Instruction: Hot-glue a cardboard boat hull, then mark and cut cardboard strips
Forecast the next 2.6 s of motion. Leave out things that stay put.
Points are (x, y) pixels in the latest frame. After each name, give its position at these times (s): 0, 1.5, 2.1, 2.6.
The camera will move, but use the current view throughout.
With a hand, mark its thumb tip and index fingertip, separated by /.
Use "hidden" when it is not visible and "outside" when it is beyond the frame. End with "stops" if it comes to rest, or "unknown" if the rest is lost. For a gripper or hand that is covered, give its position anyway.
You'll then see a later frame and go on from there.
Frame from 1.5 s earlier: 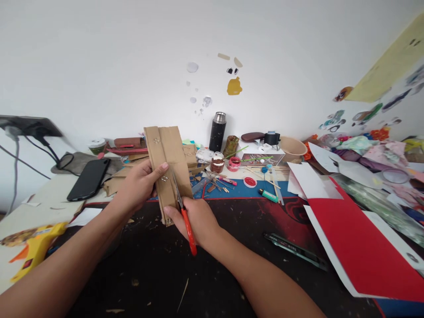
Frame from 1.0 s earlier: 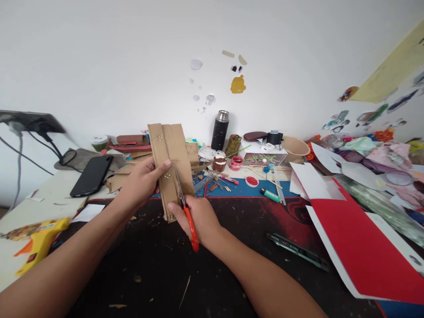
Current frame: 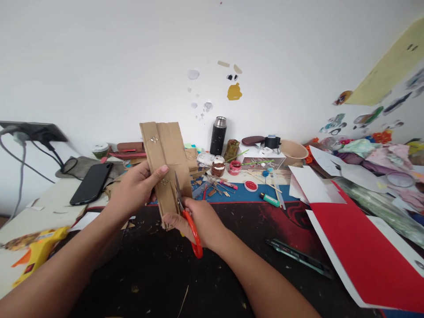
right hand: (154, 223)/(175, 217) (165, 211)/(181, 216) stops

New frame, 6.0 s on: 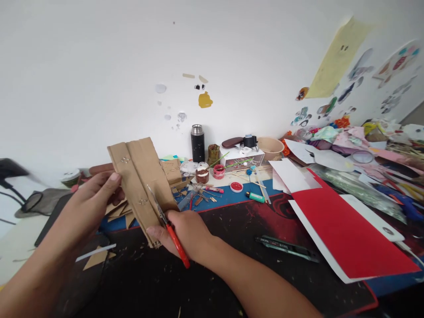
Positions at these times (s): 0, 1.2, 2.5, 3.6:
brown cardboard piece: (144, 186) (142, 196) hidden (139, 192)
left hand: (125, 169)/(131, 170) (139, 178)/(137, 187) unknown
right hand: (150, 232)/(167, 231) (150, 236)/(166, 236) (150, 232)/(167, 240) (135, 246)/(160, 232)

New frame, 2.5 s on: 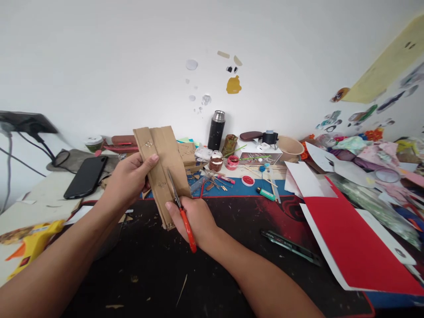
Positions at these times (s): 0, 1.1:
right hand: (164, 207)/(179, 217) (152, 216)/(173, 208)

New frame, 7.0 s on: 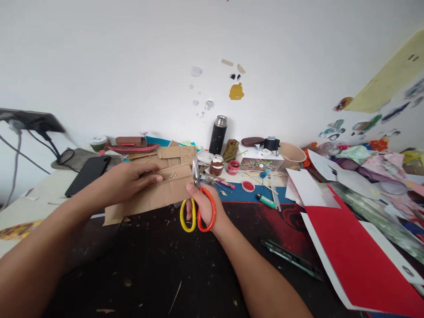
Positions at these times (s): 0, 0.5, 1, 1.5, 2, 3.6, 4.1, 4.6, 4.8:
brown cardboard piece: (151, 191) (173, 164) (172, 151) (139, 137) (132, 132) hidden (162, 146) stops
scissors with red and yellow handles: (197, 198) (214, 187) (198, 201) (189, 202) (173, 213) (180, 208) stops
left hand: (163, 175)/(154, 175) (187, 203)/(180, 209) (179, 166)/(177, 171) (144, 144)/(142, 147) (130, 138)/(130, 141) unknown
right hand: (185, 182)/(189, 194) (210, 167)/(208, 184) (190, 181)/(191, 193) (184, 183)/(171, 195) (164, 218)/(155, 205) (157, 209)/(164, 208) (159, 207)/(165, 210) (157, 209)/(165, 210) (158, 211)/(166, 211)

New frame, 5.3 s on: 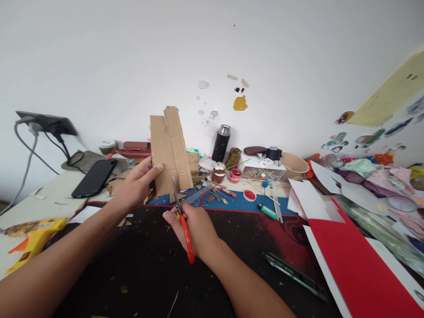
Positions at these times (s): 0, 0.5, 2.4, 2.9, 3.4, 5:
right hand: (161, 217)/(169, 219) (162, 216)/(171, 220) (162, 215)/(174, 217) (154, 226)/(171, 215) (163, 216)/(174, 218) (160, 217)/(172, 214)

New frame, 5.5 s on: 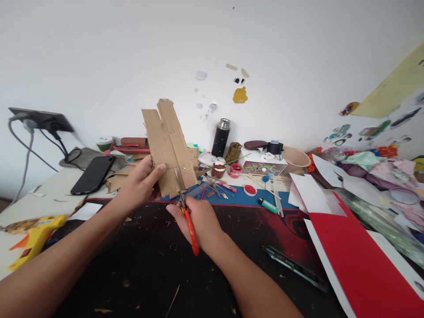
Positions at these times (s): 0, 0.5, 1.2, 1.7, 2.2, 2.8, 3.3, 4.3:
brown cardboard piece: (169, 149) (171, 152) (171, 155) (170, 152) (174, 155) (174, 157) (175, 158) (169, 157)
left hand: (170, 163)/(168, 164) (171, 163)/(168, 165) (171, 164)/(167, 167) (172, 164)/(168, 165) (175, 166)/(167, 173) (175, 167)/(168, 172) (174, 168)/(167, 172) (166, 161)/(164, 165)
right hand: (165, 208)/(175, 212) (171, 206)/(179, 217) (174, 205)/(178, 216) (161, 212)/(174, 210) (169, 206)/(178, 211) (173, 205)/(180, 214) (176, 204)/(180, 214) (162, 211)/(171, 212)

